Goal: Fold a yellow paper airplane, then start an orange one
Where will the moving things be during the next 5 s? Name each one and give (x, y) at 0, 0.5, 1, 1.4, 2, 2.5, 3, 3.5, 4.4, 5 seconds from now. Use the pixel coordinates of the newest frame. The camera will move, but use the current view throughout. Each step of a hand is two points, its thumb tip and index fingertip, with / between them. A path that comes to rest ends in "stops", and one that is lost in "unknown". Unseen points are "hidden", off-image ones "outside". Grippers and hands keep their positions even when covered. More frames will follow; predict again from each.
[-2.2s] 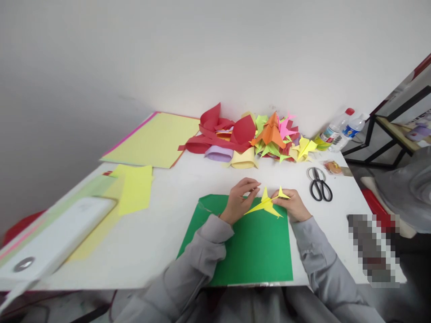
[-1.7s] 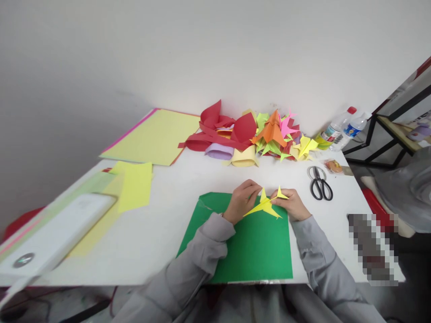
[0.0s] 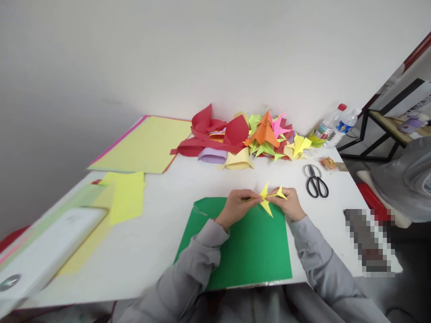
yellow paper airplane: (266, 198) (273, 185) (270, 188) (267, 189) (269, 189) (269, 193) (266, 197) (268, 194) (307, 169) (295, 171)
left hand: (264, 199)/(262, 201) (255, 189)/(253, 187) (271, 206)/(273, 208) (270, 206)/(271, 211) (251, 189)/(250, 194) (260, 196)/(263, 194) (263, 200)/(261, 199) (259, 195)/(258, 194) (248, 181)/(246, 183) (275, 205)/(266, 214)
right hand: (265, 200)/(267, 198) (275, 186)/(276, 185) (272, 189)/(273, 188) (271, 190)/(272, 190) (272, 191)/(273, 189) (271, 194)/(272, 192) (264, 202)/(265, 197) (269, 197)/(271, 192) (311, 179)/(311, 178) (299, 176)/(301, 177)

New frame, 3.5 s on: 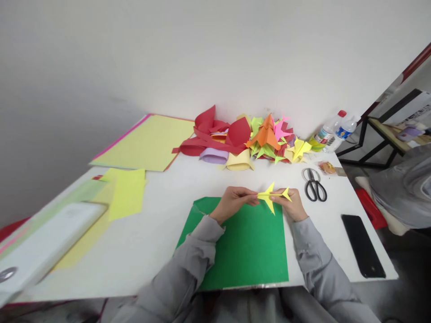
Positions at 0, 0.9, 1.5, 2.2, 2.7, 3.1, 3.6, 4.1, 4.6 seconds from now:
yellow paper airplane: (267, 196) (307, 173) (294, 174) (294, 174) (288, 174) (285, 174) (286, 174) (287, 174) (299, 167)
left hand: (259, 197)/(258, 196) (249, 182)/(247, 184) (274, 207)/(265, 215) (284, 231)/(275, 235) (285, 233)/(280, 237) (305, 245)/(295, 251) outside (272, 258)/(268, 264) (269, 241)/(260, 247)
right hand: (269, 199)/(270, 194) (310, 182)/(311, 181) (299, 179)/(301, 180) (297, 178)/(297, 184) (290, 178)/(294, 180) (288, 178)/(291, 180) (290, 179)/(291, 181) (291, 178)/(294, 180) (301, 171)/(304, 173)

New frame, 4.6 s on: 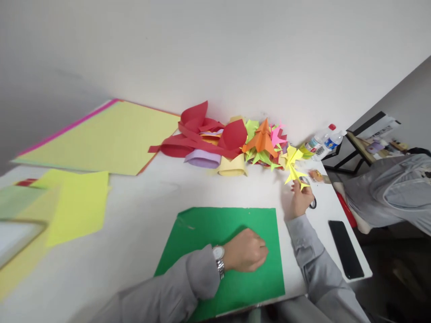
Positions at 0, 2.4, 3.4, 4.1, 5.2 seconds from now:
yellow paper airplane: (294, 175) hidden (284, 177) stops
left hand: (265, 253)/(255, 260) (262, 247)/(255, 256) (265, 247)/(255, 256) (262, 248)/(252, 258) (143, 175)/(142, 168)

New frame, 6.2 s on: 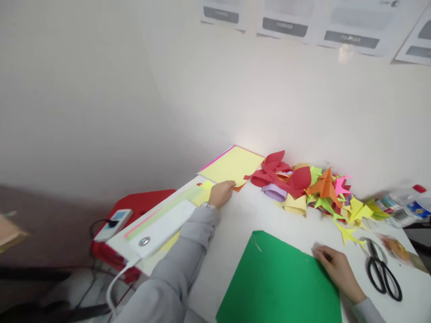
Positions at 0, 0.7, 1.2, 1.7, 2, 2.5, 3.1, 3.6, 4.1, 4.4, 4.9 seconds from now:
orange paper sheet: hidden (239, 180) (240, 177) (238, 174) (247, 166) (297, 215) (313, 275) (317, 293) (305, 277) (305, 274) (306, 280)
left hand: (233, 185)/(236, 184) (231, 179)/(234, 181) (230, 177)/(234, 178) (228, 176)/(232, 175) (227, 175)/(230, 175) (232, 186)/(235, 187) (254, 211)/(256, 201) (279, 314)/(287, 300) (277, 294)/(276, 291) (273, 283)/(272, 283) (271, 285)/(266, 264)
right hand: (314, 249)/(311, 252) (238, 189)/(237, 189) (238, 182)/(238, 184) (241, 172)/(241, 174) (259, 166)/(259, 169) (334, 273)/(331, 275) outside outside outside outside (346, 312)/outside

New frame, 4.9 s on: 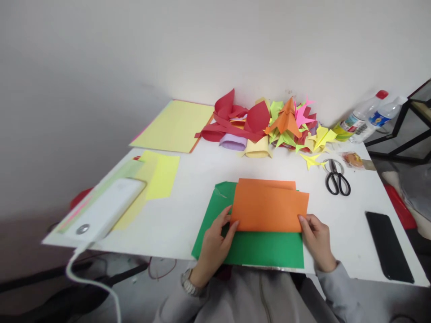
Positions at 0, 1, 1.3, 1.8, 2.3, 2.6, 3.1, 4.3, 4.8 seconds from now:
left hand: (235, 220)/(231, 207) (236, 218)/(236, 209) (261, 235)/(264, 221) (265, 234)/(268, 218) (268, 235)/(266, 216) (267, 235)/(265, 216) (267, 235)/(265, 216) (265, 234)/(264, 217) (264, 236)/(264, 218)
right hand: (300, 218)/(302, 228) (295, 211)/(293, 210) (294, 211)/(291, 212) (293, 216)/(293, 212) (291, 220)/(292, 211) (291, 217)/(291, 211) (291, 218)/(290, 212) stops

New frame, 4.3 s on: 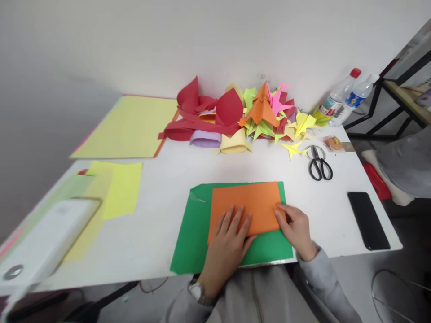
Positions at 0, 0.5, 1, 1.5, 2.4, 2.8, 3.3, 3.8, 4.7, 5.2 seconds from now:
orange paper sheet: (246, 207) (245, 209) (244, 209) (245, 208) (248, 210) (249, 195) (257, 186) (255, 188) stops
right hand: (278, 211)/(276, 207) (277, 211)/(274, 208) (277, 212)/(273, 208) (277, 212)/(274, 208) (277, 211)/(276, 200) (279, 198)/(279, 194) (281, 175)/(282, 172) (286, 173)/(282, 172) (287, 170)/(288, 172) (288, 169)/(289, 171)

